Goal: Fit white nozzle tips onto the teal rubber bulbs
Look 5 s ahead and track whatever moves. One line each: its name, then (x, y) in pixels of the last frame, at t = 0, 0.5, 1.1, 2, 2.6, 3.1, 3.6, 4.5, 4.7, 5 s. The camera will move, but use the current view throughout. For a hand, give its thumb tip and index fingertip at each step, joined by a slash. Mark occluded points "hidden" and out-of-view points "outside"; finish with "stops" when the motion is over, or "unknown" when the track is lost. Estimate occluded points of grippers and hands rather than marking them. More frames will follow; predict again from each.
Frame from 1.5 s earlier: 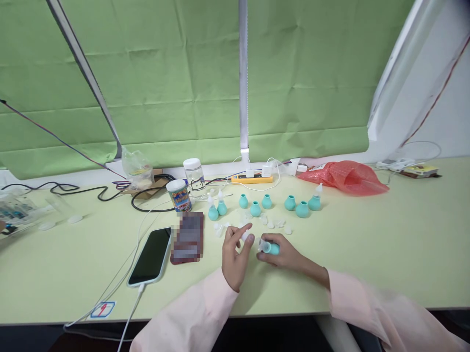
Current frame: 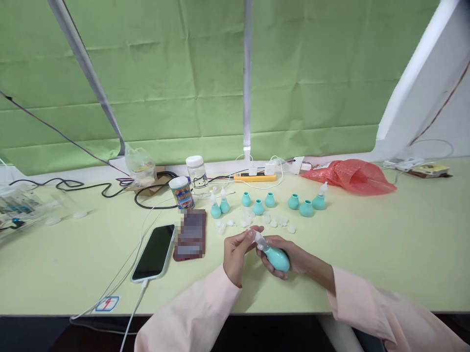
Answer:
teal rubber bulb: (278, 259) (277, 263) (276, 263) (266, 254) (265, 264) (280, 223) (276, 210) stops
white nozzle tip: (258, 237) (257, 237) (254, 235) (251, 235) (249, 236) (281, 203) (279, 197) stops
left hand: (254, 231)/(264, 233) (254, 232)/(262, 233) (251, 230)/(260, 230) (248, 233)/(255, 230) (246, 233)/(256, 236) (251, 239)/(253, 227) (255, 244)/(258, 236) (255, 245)/(257, 238) (255, 245)/(258, 239) (253, 244)/(248, 227)
right hand: (264, 241)/(262, 253) (263, 242)/(261, 256) (260, 238)/(259, 254) (253, 247)/(256, 255) (253, 242)/(255, 254) (279, 214)/(278, 211) (279, 206)/(279, 200) (266, 226)/(263, 216) (269, 224)/(264, 221) (264, 229)/(258, 223)

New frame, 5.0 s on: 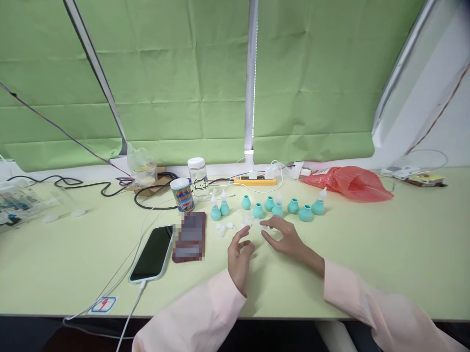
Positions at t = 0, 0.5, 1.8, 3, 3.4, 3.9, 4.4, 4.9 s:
teal rubber bulb: (305, 213) (305, 213) (305, 213) (305, 213) (305, 213) (305, 211) (306, 211) (292, 210)
translucent nozzle base: (263, 228) (253, 242) (255, 240) (260, 238) (260, 242) (267, 241) (266, 244) (265, 248)
left hand: (254, 245)/(249, 229) (254, 244)/(250, 232) (259, 244)/(253, 237) (257, 240)/(257, 237) (260, 243)/(259, 238) (265, 247)/(264, 241) (260, 243)/(261, 244) (260, 242)/(261, 245)
right hand: (265, 232)/(259, 225) (258, 243)/(252, 238) (262, 241)/(256, 236) (261, 244)/(257, 236) (267, 242)/(261, 230) (304, 213)/(304, 202) (307, 215)/(305, 209) (292, 215)/(290, 206)

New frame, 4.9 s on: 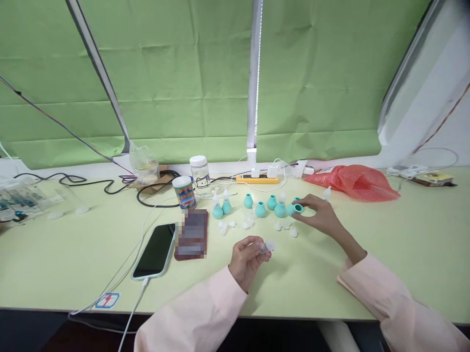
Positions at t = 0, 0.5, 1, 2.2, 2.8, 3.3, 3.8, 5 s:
teal rubber bulb: (295, 209) (282, 227) (283, 243) (285, 252) (281, 255) (285, 251) (284, 251) (289, 246)
translucent nozzle base: (267, 247) (266, 241) (266, 244) (256, 255) (259, 252) (263, 245) (260, 245) (265, 242)
left hand: (262, 242)/(263, 244) (259, 239)/(263, 237) (262, 243)/(262, 242) (247, 237)/(248, 242) (251, 236)/(250, 250) (257, 242)/(256, 240) (259, 245)/(255, 244) (261, 251)/(258, 242)
right hand: (295, 215)/(294, 206) (281, 226)/(272, 219) (279, 249)/(272, 244) (267, 259)/(271, 249) (265, 262)/(268, 252) (267, 255)/(271, 248) (268, 256)/(271, 247) (271, 250)/(275, 243)

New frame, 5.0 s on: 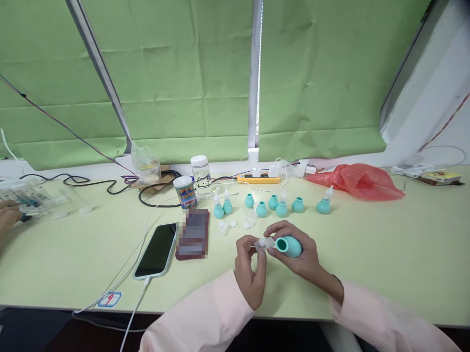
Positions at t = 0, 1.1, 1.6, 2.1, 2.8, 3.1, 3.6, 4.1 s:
teal rubber bulb: (289, 246) (281, 247) (279, 250) (278, 248) (246, 249) (251, 257) (252, 252) (253, 253)
translucent nozzle base: (266, 242) (265, 243) (265, 247) (263, 243) (245, 228) (256, 237) (268, 240) (270, 243)
white nozzle tip: hidden hidden (280, 226) (280, 226) (280, 226) (280, 226) (275, 234) (276, 238)
left hand: (262, 251)/(259, 242) (266, 242)/(264, 241) (269, 248)/(269, 244) (267, 247)/(268, 237) (248, 228)/(253, 231) (259, 236)/(260, 240) (265, 247)/(267, 250) (266, 250)/(269, 250)
right hand: (272, 250)/(276, 244) (278, 249)/(274, 247) (277, 257)/(272, 253) (270, 262)/(270, 255) (278, 225)/(278, 216) (280, 226)/(277, 229) (279, 233)/(278, 234) (278, 239)/(275, 237)

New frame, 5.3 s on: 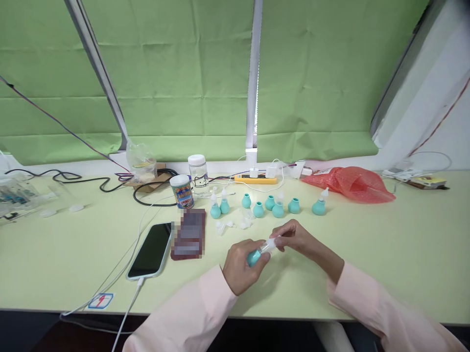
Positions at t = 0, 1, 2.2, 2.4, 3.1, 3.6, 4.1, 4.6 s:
teal rubber bulb: (254, 257) (312, 225) stops
translucent nozzle base: (269, 245) (317, 211) stops
white nozzle tip: (275, 239) (320, 204) stops
translucent nozzle base: (286, 225) (286, 225) (286, 225) (284, 223) (260, 238) (261, 239) stops
left hand: (268, 254)/(271, 245) (264, 257)/(266, 255) (260, 247)/(262, 244) (258, 247)/(262, 246) (260, 248)/(265, 246) (259, 246)/(262, 244) (262, 246)/(264, 244) (258, 243)/(261, 242)
right hand: (276, 242)/(272, 241) (303, 208)/(303, 204) (263, 237)/(260, 236) (276, 222)/(273, 219) (264, 243)/(262, 236) (265, 237)/(261, 235) (267, 239)/(263, 236) (269, 233)/(263, 234)

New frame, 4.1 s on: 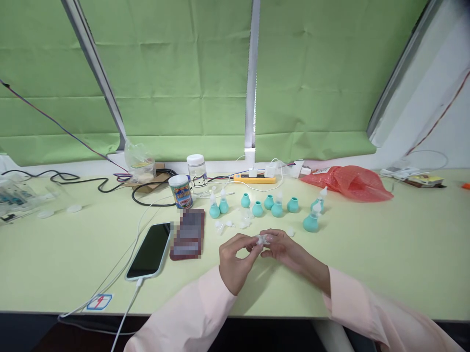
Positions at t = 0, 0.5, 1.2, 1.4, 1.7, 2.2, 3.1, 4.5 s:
right hand: (266, 239)/(261, 236) (268, 233)/(262, 233) (265, 234)/(261, 234) (263, 237)/(261, 239) (265, 238)/(263, 242) (268, 238)/(265, 241) (268, 238)/(267, 245) (266, 237)/(265, 241)

